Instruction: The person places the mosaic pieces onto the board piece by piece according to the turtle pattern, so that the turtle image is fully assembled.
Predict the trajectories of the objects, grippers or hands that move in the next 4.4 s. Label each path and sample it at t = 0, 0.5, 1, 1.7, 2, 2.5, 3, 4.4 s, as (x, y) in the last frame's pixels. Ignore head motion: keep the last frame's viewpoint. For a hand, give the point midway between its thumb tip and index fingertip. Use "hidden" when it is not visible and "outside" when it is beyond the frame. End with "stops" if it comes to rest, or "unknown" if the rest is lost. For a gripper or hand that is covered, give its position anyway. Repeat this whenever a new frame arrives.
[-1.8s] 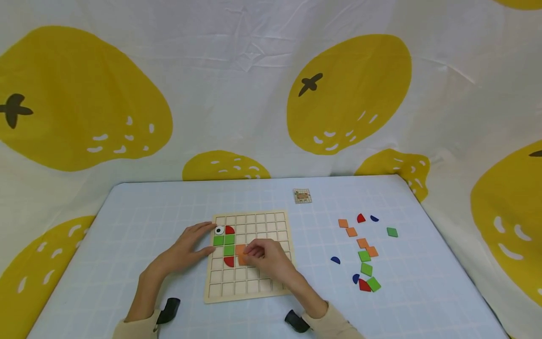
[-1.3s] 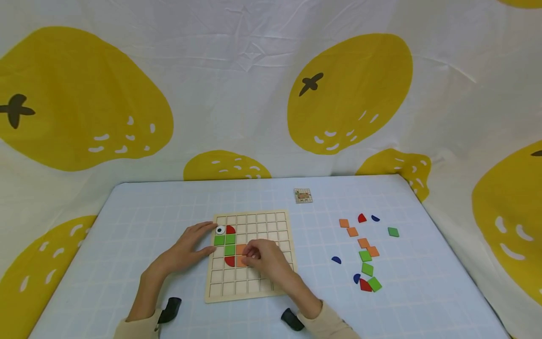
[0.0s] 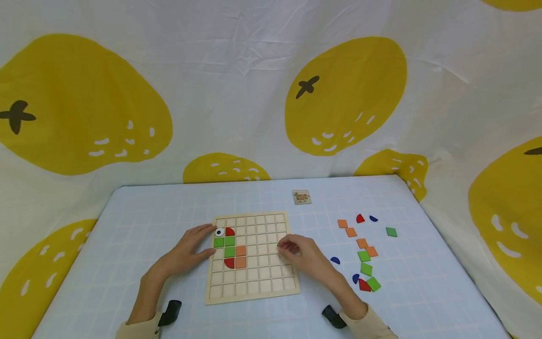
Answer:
orange square tile: (371, 251) (371, 251) (371, 251) (371, 251) (371, 251) (374, 255) (376, 256) (309, 237)
right hand: (278, 253) (306, 246) (337, 241) (366, 250) (368, 253) (372, 258) (371, 257) (308, 238)

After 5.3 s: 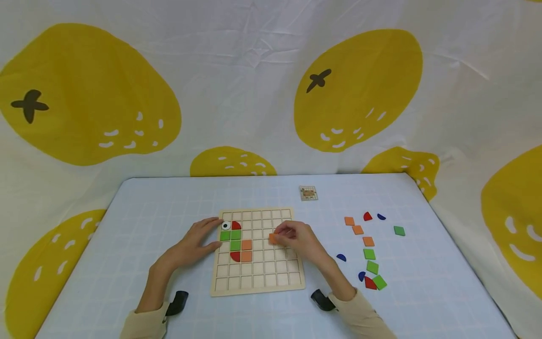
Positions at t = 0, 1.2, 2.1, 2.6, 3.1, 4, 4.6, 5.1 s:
orange square tile: (274, 239) (258, 244) stops
right hand: (273, 239) (257, 244) (289, 249) (321, 251) (351, 257) (372, 281) (377, 287) (372, 286)

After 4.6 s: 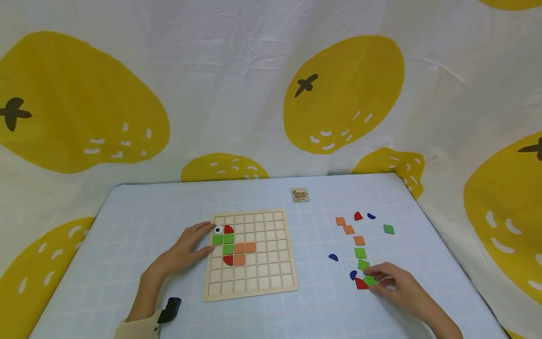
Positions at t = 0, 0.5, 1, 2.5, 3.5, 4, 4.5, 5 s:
green square tile: (370, 281) (365, 278) (356, 268) (287, 244) (252, 256) stops
right hand: (367, 285) (363, 284) (357, 270) (288, 245) (251, 257) (251, 260) (260, 257) (280, 250)

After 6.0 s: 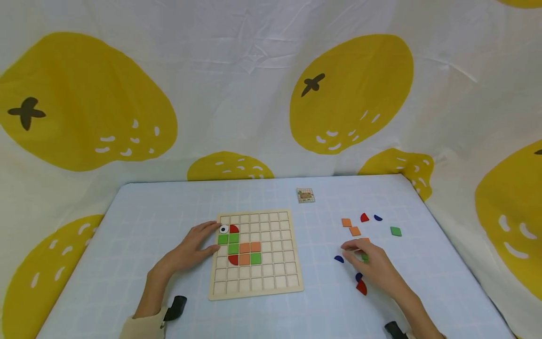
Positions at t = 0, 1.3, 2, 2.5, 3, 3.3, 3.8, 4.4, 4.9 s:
green square tile: hidden (370, 266) (354, 254) (323, 246) (297, 244) (286, 244) (272, 244) (266, 246) (266, 246)
right hand: (343, 254) (367, 270) (352, 256) (323, 246) (298, 243) (287, 244) (272, 244) stops

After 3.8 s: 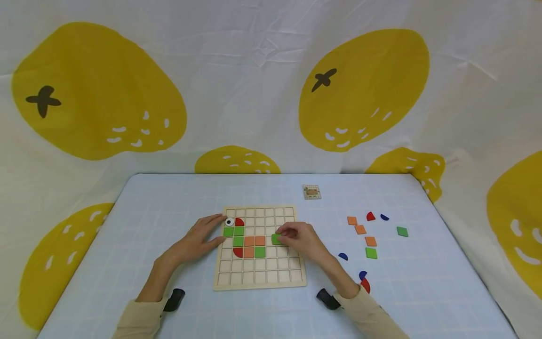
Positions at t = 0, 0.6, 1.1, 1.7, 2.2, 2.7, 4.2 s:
right hand: (276, 240) (271, 241) (273, 241) (298, 239) (325, 239) (343, 240) (364, 240)

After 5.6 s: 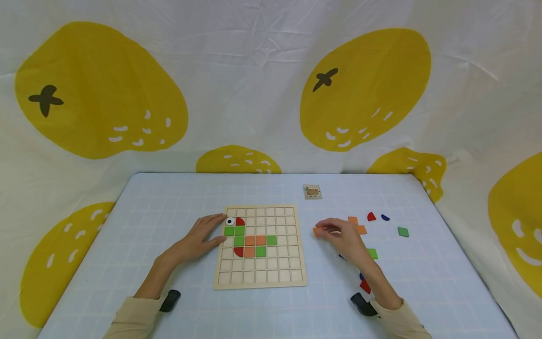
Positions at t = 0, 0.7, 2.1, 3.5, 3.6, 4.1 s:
orange square tile: (318, 232) (288, 237) (272, 251) stops
right hand: (316, 231) (285, 238) (272, 253) (340, 229) (346, 228) (358, 231)

